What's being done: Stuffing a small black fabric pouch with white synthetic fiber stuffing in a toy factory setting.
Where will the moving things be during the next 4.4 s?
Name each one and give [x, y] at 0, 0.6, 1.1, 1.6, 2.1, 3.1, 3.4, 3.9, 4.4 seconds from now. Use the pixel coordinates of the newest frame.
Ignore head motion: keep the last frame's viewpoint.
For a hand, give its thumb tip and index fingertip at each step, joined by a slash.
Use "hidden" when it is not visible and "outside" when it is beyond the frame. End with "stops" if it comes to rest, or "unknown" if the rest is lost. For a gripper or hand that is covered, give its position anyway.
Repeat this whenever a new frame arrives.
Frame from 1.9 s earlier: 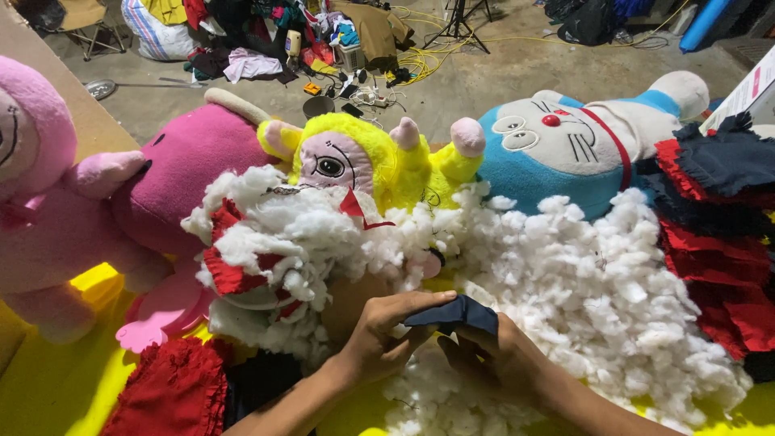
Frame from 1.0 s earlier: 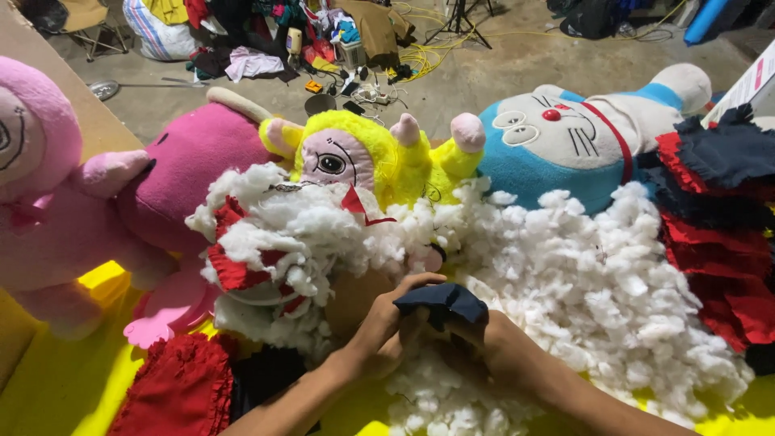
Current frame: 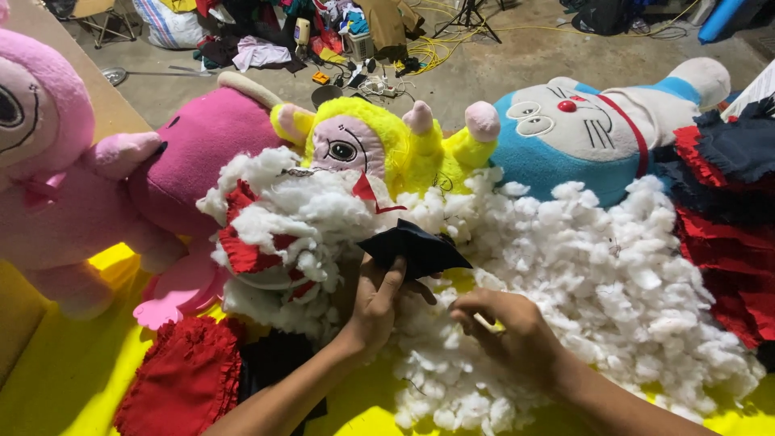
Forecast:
dark navy fabric pouch: [414, 249] [421, 258] [424, 247] [452, 283] [460, 284] [470, 275] [474, 281] [471, 280] [466, 272]
left hand: [401, 267]/[407, 257] [439, 303]/[428, 263] [435, 286]/[433, 265] [447, 317]/[457, 280] [449, 311]/[452, 284] [444, 295]/[457, 286] [443, 302]/[462, 276] [441, 294]/[459, 270] [439, 288]/[456, 259]
right hand: [454, 321]/[452, 317] [454, 313]/[458, 298] [470, 292]/[471, 268] [473, 300]/[476, 286] [466, 305]/[474, 286] [454, 308]/[462, 295] [446, 317]/[458, 309] [454, 323]/[456, 296] [462, 313]/[470, 287]

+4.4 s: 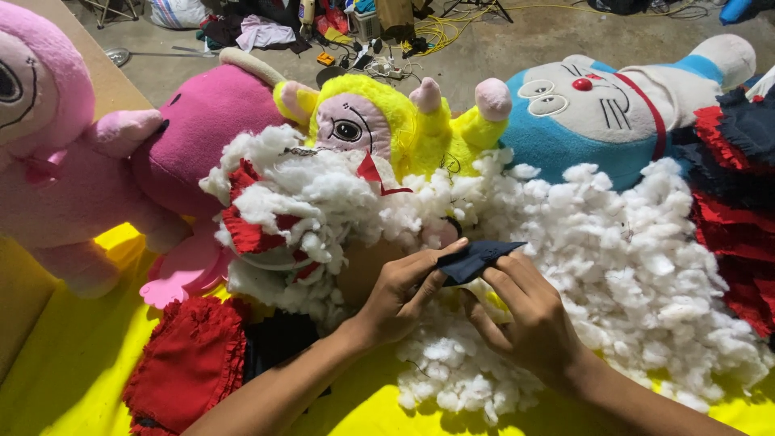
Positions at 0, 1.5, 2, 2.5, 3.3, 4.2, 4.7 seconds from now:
dark navy fabric pouch: [475, 259] [472, 268] [475, 266] [476, 264] [465, 267] [457, 256] [456, 251]
left hand: [447, 275]/[465, 245] [444, 309]/[465, 268] [439, 301]/[457, 286] [440, 305]/[467, 259] [442, 301]/[456, 234] [447, 279]/[448, 244] [433, 287]/[438, 229]
right hand: [470, 300]/[478, 275] [466, 300]/[468, 278] [468, 296]/[471, 279] [483, 317]/[481, 299] [478, 307]/[473, 283] [478, 292]/[485, 284] [464, 301]/[481, 251]

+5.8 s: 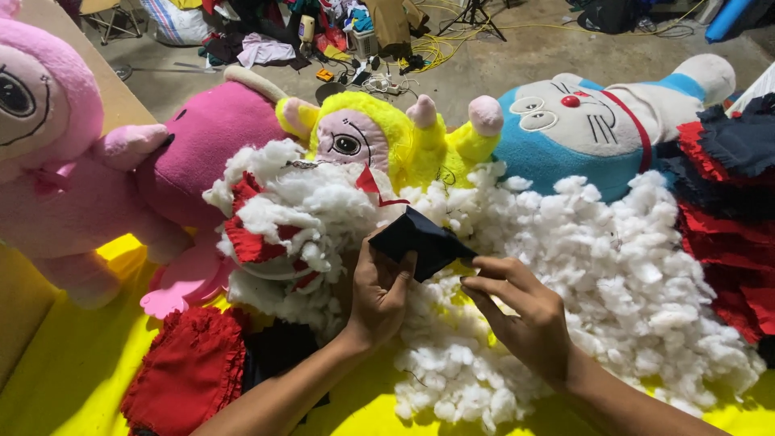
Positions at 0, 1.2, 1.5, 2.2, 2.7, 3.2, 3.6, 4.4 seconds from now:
dark navy fabric pouch: [420, 242] [461, 274] [461, 280] [466, 280] stops
left hand: [413, 262]/[405, 230] [450, 298]/[441, 264] [454, 299]/[447, 271] [447, 305]/[449, 277] [441, 309]/[452, 277] [441, 310]/[456, 279] [438, 306]/[454, 277] [444, 300]/[454, 277]
right hand: [470, 291]/[467, 281] [484, 283]/[488, 264] [475, 292]/[479, 275] [466, 304]/[464, 289] [474, 295]/[466, 282] [469, 300]/[469, 293] [468, 303]/[464, 293] [468, 309]/[454, 290]

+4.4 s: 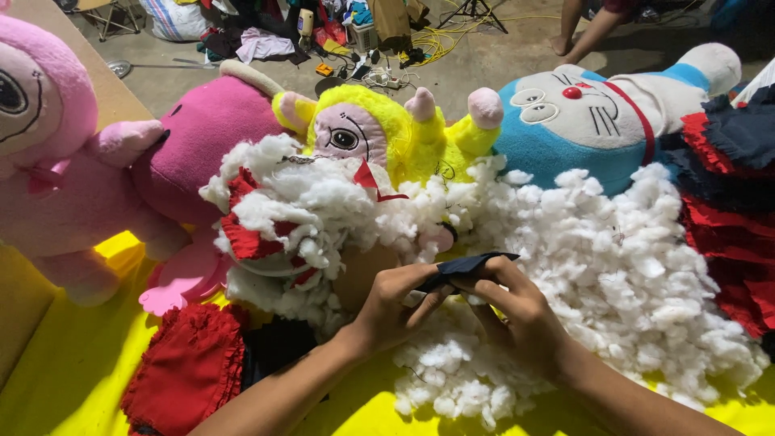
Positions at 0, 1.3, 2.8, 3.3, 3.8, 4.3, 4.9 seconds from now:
dark navy fabric pouch: [465, 269] [467, 275] [454, 266] [458, 269] [473, 277] [443, 266] [445, 272]
left hand: [443, 295]/[453, 272] [452, 308]/[463, 267] [443, 293]/[448, 252] [434, 300]/[450, 254] [445, 302]/[466, 269] [421, 273]/[429, 234] [413, 278]/[431, 260]
right hand: [467, 303]/[453, 285] [485, 307]/[473, 310] [472, 287]/[473, 273] [471, 294]/[469, 285] [451, 318]/[468, 319] [468, 293]/[470, 270] [480, 277]/[473, 258]

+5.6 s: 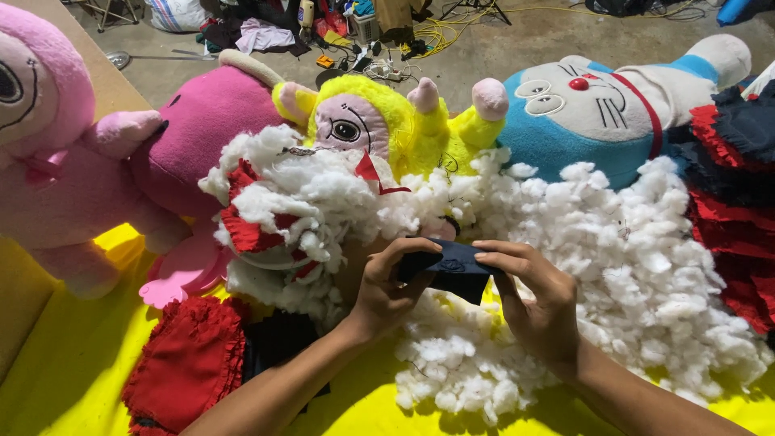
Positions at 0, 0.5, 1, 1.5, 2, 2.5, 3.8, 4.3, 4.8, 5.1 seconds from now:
dark navy fabric pouch: [448, 268] [448, 267] [446, 267] [446, 265] [452, 265] [459, 270] [507, 238] [772, 206] outside outside
left hand: [436, 277]/[436, 250] [441, 287]/[443, 246] [438, 282]/[434, 229] [436, 284]/[434, 224] [433, 279]/[450, 251] [449, 276]/[441, 225] [435, 247]/[432, 234] [428, 263]/[428, 223] [449, 295]/[465, 270] [479, 354]/[481, 324]
right hand: [486, 271]/[480, 257] [463, 290]/[468, 263] [469, 283]/[466, 274] [466, 294]/[457, 278] [462, 296]/[453, 275] [467, 275]/[467, 267] [539, 235]/[526, 232] unknown

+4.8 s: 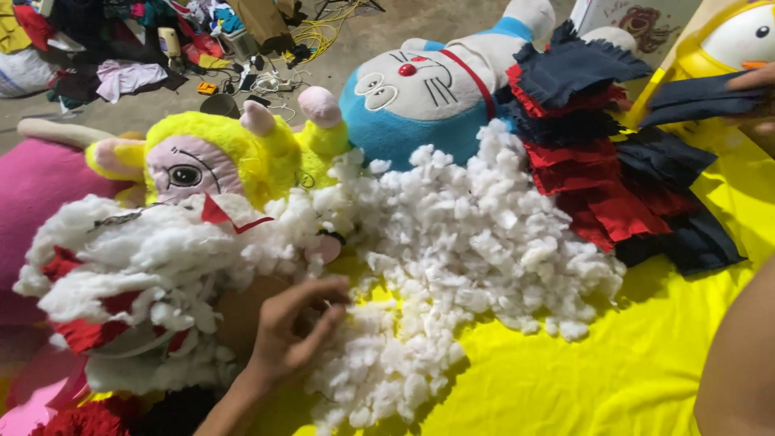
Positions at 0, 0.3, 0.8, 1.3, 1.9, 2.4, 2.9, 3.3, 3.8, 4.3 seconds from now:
dark navy fabric pouch: [700, 99] [651, 131] [662, 166] [662, 166] [662, 166] hidden hidden hidden hidden hidden
dark navy fabric pouch: [179, 414] [179, 414] [179, 414] [179, 414] [179, 414] [179, 414] [179, 414] [179, 414] [340, 293] [388, 285]
left hand: [337, 320]/[346, 289] [382, 366]/[377, 337] [376, 343]/[375, 330] [368, 326]/[373, 310] [345, 316]/[359, 300] [333, 345]/[334, 335] [239, 362]/[238, 366] [235, 362]/[230, 372] [315, 287]/[309, 278] [364, 315]/[369, 297]
right hand: [750, 135]/[718, 87] [686, 119]/[673, 125] [680, 151]/[680, 153] [516, 234]/[508, 208] [375, 307]/[360, 293] [358, 327]/[334, 294] [373, 320]/[356, 292] [380, 317]/[360, 291] [398, 303]/[377, 271] [411, 305]/[395, 248]

